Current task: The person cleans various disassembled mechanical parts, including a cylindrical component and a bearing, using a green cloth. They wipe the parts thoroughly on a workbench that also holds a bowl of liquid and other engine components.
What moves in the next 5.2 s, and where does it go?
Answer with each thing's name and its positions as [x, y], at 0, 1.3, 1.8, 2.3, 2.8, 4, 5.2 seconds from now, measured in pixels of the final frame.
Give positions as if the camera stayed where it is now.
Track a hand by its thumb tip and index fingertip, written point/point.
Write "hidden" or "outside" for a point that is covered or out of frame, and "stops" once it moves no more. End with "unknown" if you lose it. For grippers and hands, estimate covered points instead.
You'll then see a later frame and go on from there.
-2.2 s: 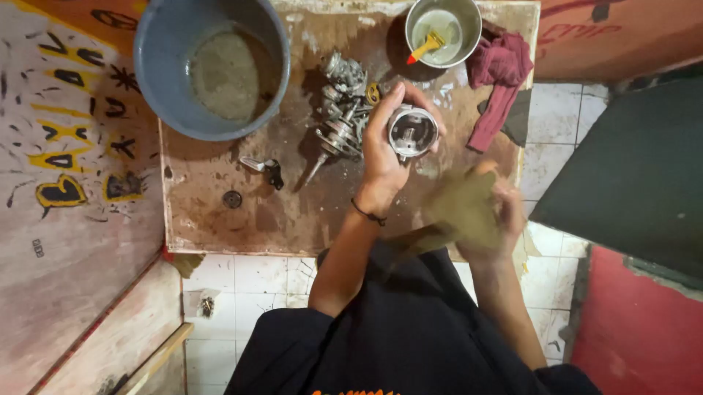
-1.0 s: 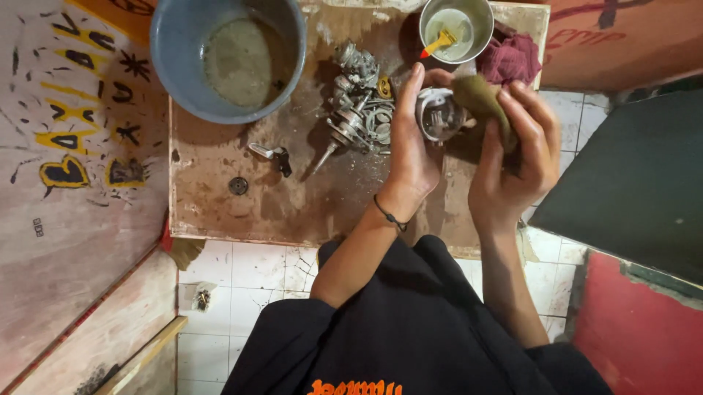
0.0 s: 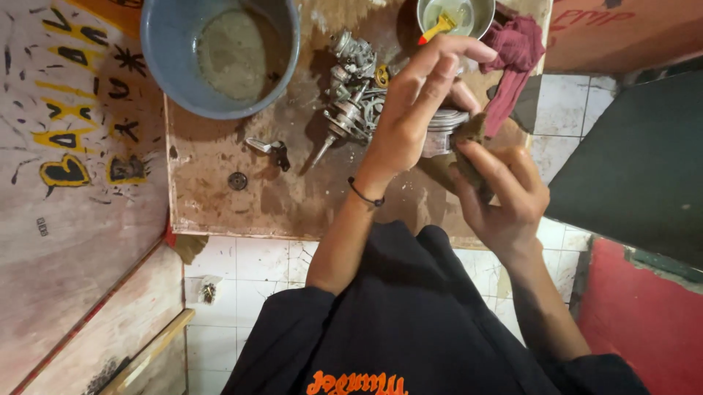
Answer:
silver metal piston: [442, 132] [445, 112] [441, 75] [516, 92] [442, 78] [519, 95] hidden
olive green cloth: [467, 159] [482, 108] [508, 92] [462, 169] [501, 86] [477, 109] [486, 75]
left hand: [444, 65]/[479, 62] [412, 51]/[462, 71] [401, 64]/[440, 40] [422, 64]/[474, 34] [401, 47]/[445, 49] [457, 105]/[465, 109] [488, 119]/[475, 57]
right hand: [458, 169]/[468, 143] [494, 124]/[493, 94] [531, 101]/[520, 75] [555, 103]/[515, 83] [515, 97]/[534, 68] [497, 116]/[519, 78] [507, 121]/[516, 92]

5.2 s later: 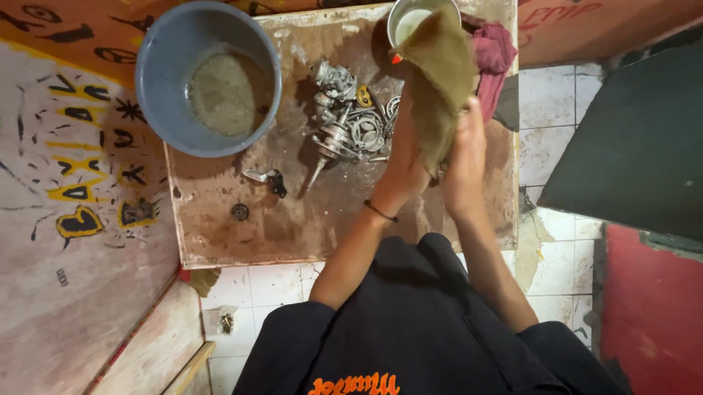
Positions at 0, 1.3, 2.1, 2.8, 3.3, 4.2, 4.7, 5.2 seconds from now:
silver metal piston: hidden [400, 131] [396, 130] [416, 120] [389, 124] [422, 142] [417, 130] [430, 135]
olive green cloth: [439, 88] [424, 134] [411, 106] [454, 109] [465, 136] [455, 153] [524, 136] [469, 132]
left hand: [445, 128]/[425, 73] [374, 105]/[399, 111] [367, 86]/[399, 76] [425, 138]/[402, 98] [357, 116]/[399, 105] [413, 108]/[422, 133] [379, 87]/[430, 108] [416, 107]/[438, 133]
right hand: [466, 127]/[472, 99] [501, 97]/[493, 65] [410, 151]/[425, 113] [443, 139]/[456, 123] [509, 135]/[478, 107] [472, 142]/[472, 143] [583, 140]/[549, 98] [465, 145]/[472, 126]

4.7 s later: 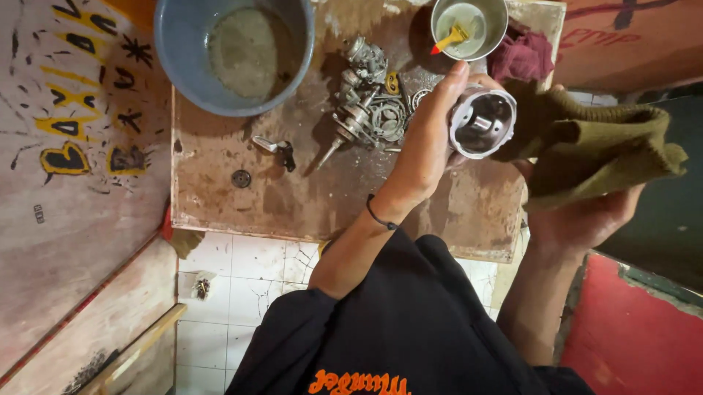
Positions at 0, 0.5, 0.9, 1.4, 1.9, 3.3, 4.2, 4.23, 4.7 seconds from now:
silver metal piston: [481, 122] [493, 129] [476, 117] [490, 124] [512, 135] [438, 120] [476, 149] [479, 151] [526, 181]
olive green cloth: [588, 148] [526, 134] [502, 128] [513, 134] [532, 165] [448, 184] [519, 204] [524, 207] [471, 233]
left hand: [453, 67]/[500, 101] [491, 96]/[498, 129] [463, 84]/[485, 103] [482, 106]/[496, 93] [514, 131]/[528, 99] [388, 96]/[453, 100] [421, 110]/[494, 124] [423, 115]/[498, 128] [505, 175]/[540, 134]
right hand: [655, 164]/[627, 113] [519, 147]/[530, 128] [529, 110]/[518, 114] [522, 134]/[516, 113] [527, 171]/[530, 155] [446, 197]/[447, 189] [505, 204]/[510, 186] [508, 205]/[513, 187] [485, 218]/[485, 224]

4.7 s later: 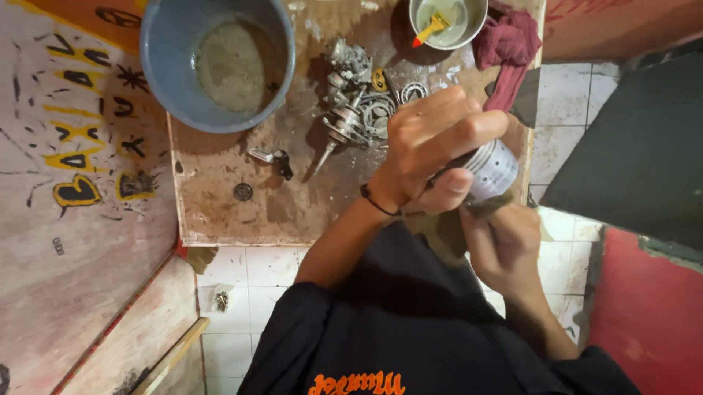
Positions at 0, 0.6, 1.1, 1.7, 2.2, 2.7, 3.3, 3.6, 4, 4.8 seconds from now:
silver metal piston: [487, 170] [442, 118] [463, 141] [434, 113] [420, 113] [384, 107] [423, 113] [412, 116] [436, 120] [441, 98]
olive green cloth: [456, 225] [519, 176] [458, 192] [507, 193] [455, 213] [501, 207] [457, 203] [446, 151] [440, 154] [451, 128]
left hand: [462, 167]/[498, 121] [405, 101]/[455, 79] [442, 129]/[475, 86] [386, 81]/[445, 84] [366, 104]/[437, 77] [335, 52]/[410, 89] [378, 93]/[442, 82] [374, 69]/[430, 94] [433, 83]/[432, 101] [451, 62]/[434, 68]
right hand: [468, 209]/[468, 215] [528, 174]/[524, 159] [459, 190]/[457, 184] [517, 191]/[514, 164] [459, 199]/[448, 181] [535, 210]/[521, 188] [464, 175]/[448, 157] [447, 151]/[445, 134] [443, 155]/[443, 147] [461, 132]/[464, 129]

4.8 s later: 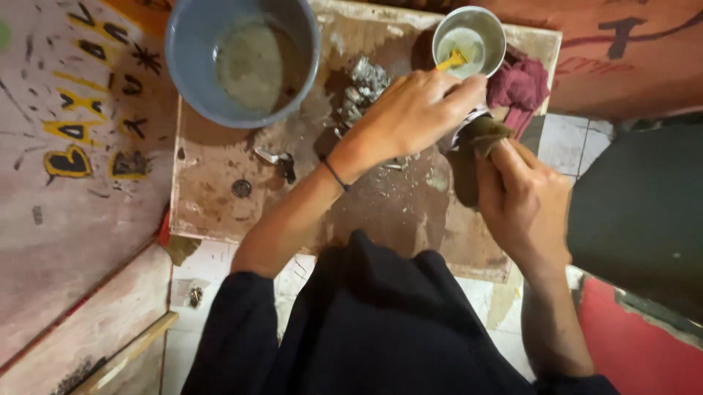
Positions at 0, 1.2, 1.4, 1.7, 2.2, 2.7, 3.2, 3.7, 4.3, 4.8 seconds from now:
silver metal piston: [468, 123] [460, 96] [468, 119] [483, 132] [489, 149] [493, 152] [500, 159] [507, 170] [497, 167] [494, 157]
olive green cloth: [475, 151] [497, 182] [506, 164] [470, 185] [496, 187] [495, 200] [534, 180] [527, 205] [536, 187] [516, 188]
left hand: [484, 92]/[463, 95] [475, 134]/[470, 64] [482, 154]/[489, 98] [492, 156]/[500, 97] [489, 164]/[517, 116] [501, 157]/[521, 113] [510, 146]/[533, 116] [531, 160]/[540, 130] [526, 173]/[543, 125] [501, 157]/[530, 122]
right hand: [484, 156]/[486, 154] [515, 179]/[519, 139] [508, 180]/[507, 167] [483, 191]/[465, 167] [513, 199]/[509, 168] [507, 205]/[508, 185] [537, 182]/[536, 167] [520, 200]/[526, 179] [543, 193]/[540, 174] [532, 204]/[534, 168]

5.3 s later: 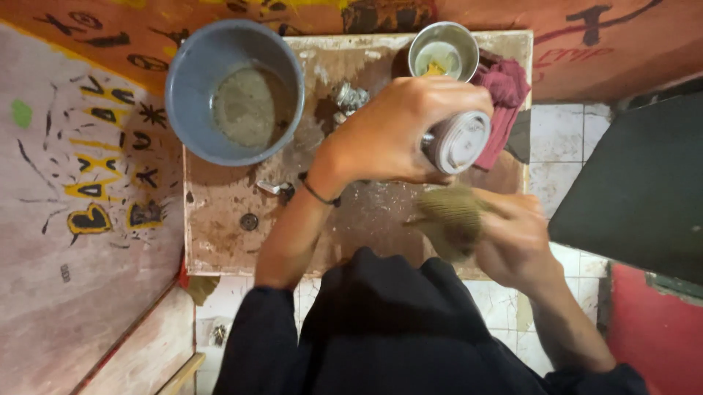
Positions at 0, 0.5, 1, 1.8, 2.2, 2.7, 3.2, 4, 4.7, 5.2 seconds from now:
silver metal piston: [458, 142] [459, 144] [457, 149] [458, 157] [452, 165] [463, 172] [434, 133] [430, 129] [428, 148] [466, 127]
olive green cloth: [450, 217] [464, 209] [487, 195] [493, 194] [503, 187] [501, 195] [532, 183] [455, 170] [494, 143] [501, 122]
left hand: [462, 174]/[486, 119] [485, 126]/[470, 93] [484, 114]/[462, 94] [492, 139]/[469, 106] [481, 128]/[460, 113] [485, 132]/[474, 127] [477, 151]/[446, 95] [410, 120]/[441, 111] [380, 136]/[432, 123] [455, 141]/[462, 85]
right hand: [476, 223]/[464, 211] [462, 205]/[464, 189] [488, 188]/[490, 173] [493, 186]/[503, 165] [508, 183]/[502, 170] [509, 192]/[500, 178] [593, 161]/[548, 136] [452, 177]/[451, 155] [490, 164]/[484, 154] [482, 136]/[502, 101]

